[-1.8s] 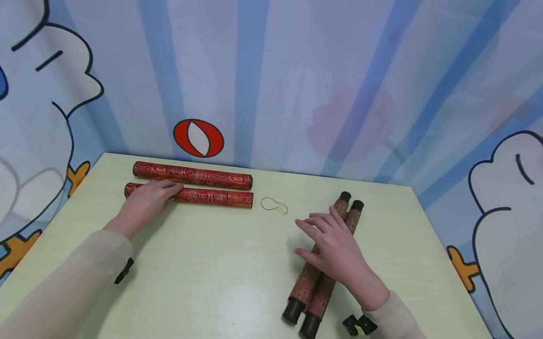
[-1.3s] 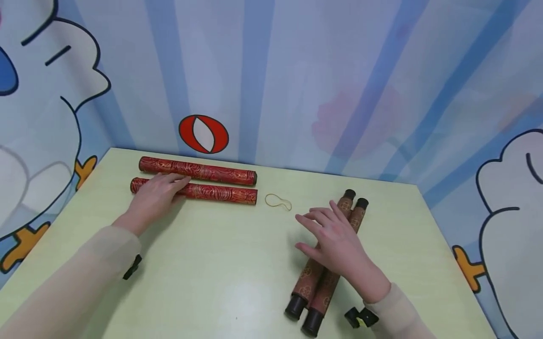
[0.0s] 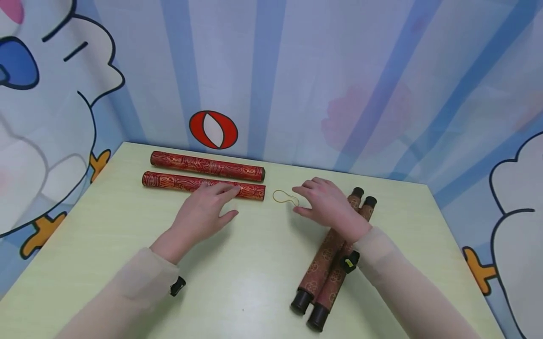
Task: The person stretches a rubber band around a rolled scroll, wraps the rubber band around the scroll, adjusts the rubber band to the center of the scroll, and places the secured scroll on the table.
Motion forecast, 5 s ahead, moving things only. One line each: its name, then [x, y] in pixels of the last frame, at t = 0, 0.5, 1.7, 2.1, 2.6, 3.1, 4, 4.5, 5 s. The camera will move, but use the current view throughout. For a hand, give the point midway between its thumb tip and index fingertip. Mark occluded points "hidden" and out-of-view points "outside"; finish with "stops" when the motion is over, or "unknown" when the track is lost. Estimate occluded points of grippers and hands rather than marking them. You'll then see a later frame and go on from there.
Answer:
yellow rubber band: [285, 197] [285, 197] [284, 196] [285, 196] [289, 202] [289, 196] [297, 197] [292, 198] [289, 197]
left hand: [240, 199] [246, 204] [256, 209] [256, 209] [261, 204] [275, 196] [290, 197] [283, 199] [278, 196]
right hand: [291, 197] [289, 199] [292, 201] [293, 200] [290, 192] [291, 185] [299, 185] [298, 186] [292, 194]

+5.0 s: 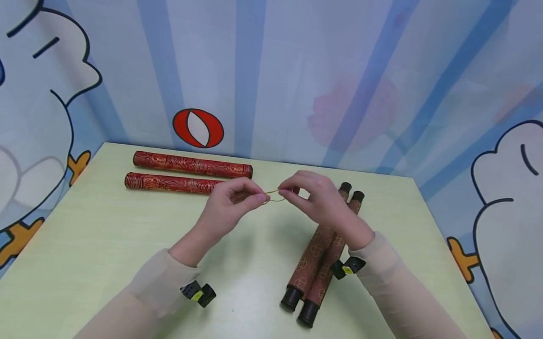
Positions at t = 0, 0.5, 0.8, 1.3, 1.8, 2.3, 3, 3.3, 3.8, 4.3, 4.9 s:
yellow rubber band: [274, 196] [265, 200] [266, 201] [268, 203] [265, 202] [254, 193] [252, 194] [251, 195] [258, 202] [258, 204] [252, 206]
left hand: [264, 195] [265, 188] [266, 187] [274, 192] [274, 201] [266, 193] [264, 193] [264, 195] [272, 202] [271, 205] [266, 206]
right hand: [279, 191] [276, 199] [285, 201] [293, 202] [301, 210] [316, 230] [317, 256] [313, 256] [310, 253] [310, 254] [300, 245]

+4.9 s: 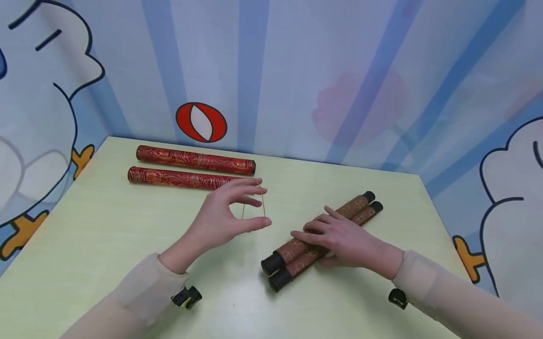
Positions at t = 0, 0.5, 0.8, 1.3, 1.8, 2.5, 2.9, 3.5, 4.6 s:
yellow rubber band: [255, 202] [247, 199] [247, 198] [255, 194] [267, 193] [272, 197] [270, 198] [273, 197] [272, 185]
brown rolled scroll with black ends: [326, 237] [337, 214] [344, 202] [344, 195] [340, 197] [336, 198] [334, 199] [334, 199] [334, 191]
left hand: [268, 202] [260, 198] [259, 195] [266, 190] [272, 189] [274, 195] [272, 197] [265, 193] [270, 191]
right hand: [303, 242] [306, 214] [310, 200] [309, 192] [304, 195] [298, 196] [296, 198] [297, 195] [294, 186]

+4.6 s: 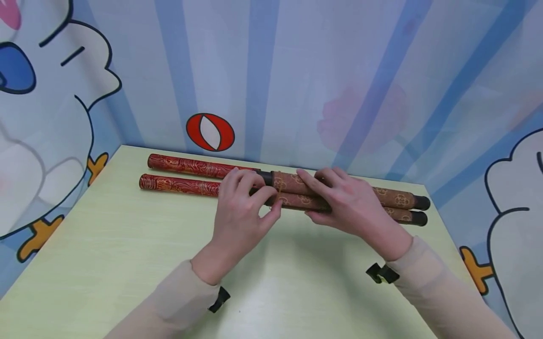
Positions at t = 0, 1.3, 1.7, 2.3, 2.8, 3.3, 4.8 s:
yellow rubber band: [278, 191] [288, 189] [285, 186] [283, 183] [280, 178] [276, 173] [277, 180]
brown rolled scroll with black ends: [339, 198] [333, 194] [335, 189] [337, 180] [336, 176] stops
left hand: [276, 197] [293, 213] [290, 215] [286, 210] [282, 205] [277, 199] [269, 191]
right hand: [299, 193] [295, 183] [296, 178] [298, 172] [297, 170] [293, 170] [290, 165]

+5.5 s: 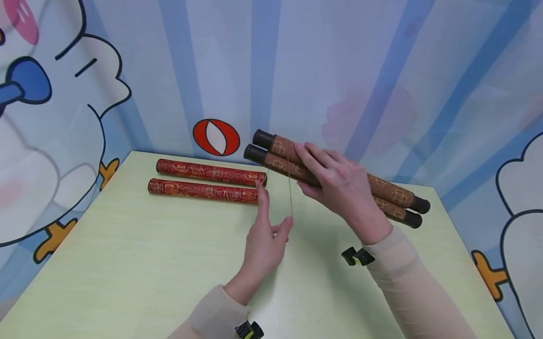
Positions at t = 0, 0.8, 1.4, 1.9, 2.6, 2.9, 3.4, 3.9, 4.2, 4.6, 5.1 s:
yellow rubber band: [289, 184] [273, 162] [265, 162] [263, 163] [264, 166] [265, 174] [266, 183] [265, 189] [264, 190] [261, 199] [259, 198]
brown rolled scroll with black ends: [337, 179] [331, 180] [327, 182] [327, 183] [328, 184] [330, 186] [330, 189] [331, 190] [329, 192] [327, 197] [325, 197]
left hand: [275, 196] [261, 176] [257, 168] [258, 167] [261, 169] [262, 175] [262, 182] [268, 188] [267, 191] [267, 192] [253, 181]
right hand: [295, 166] [293, 165] [288, 168] [287, 170] [288, 174] [290, 179] [289, 186] [287, 190] [285, 192] [283, 198] [281, 198]

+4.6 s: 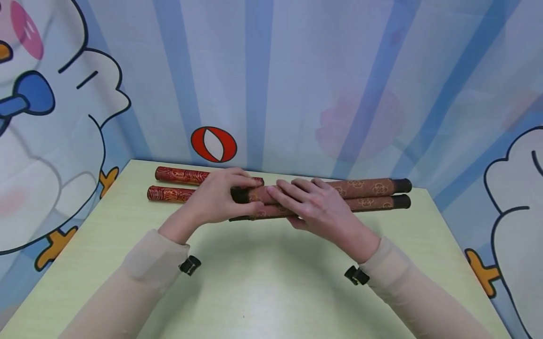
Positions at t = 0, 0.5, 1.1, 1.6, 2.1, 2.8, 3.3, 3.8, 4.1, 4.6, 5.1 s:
yellow rubber band: [257, 202] [254, 201] [257, 194] [257, 191] hidden hidden hidden hidden hidden hidden hidden
brown rolled scroll with black ends: [321, 199] [319, 199] [321, 196] [325, 194] [321, 192] [312, 193] [300, 187] [296, 186] [298, 189] [300, 193] [297, 194]
left hand: [262, 195] [248, 185] [255, 192] [259, 188] [262, 188] [257, 185] [242, 181] [240, 183] [241, 188] [252, 187] [241, 186]
right hand: [278, 201] [276, 201] [280, 195] [279, 191] [276, 190] [272, 191] [303, 188] [316, 187] [318, 190] [320, 195] [319, 195]

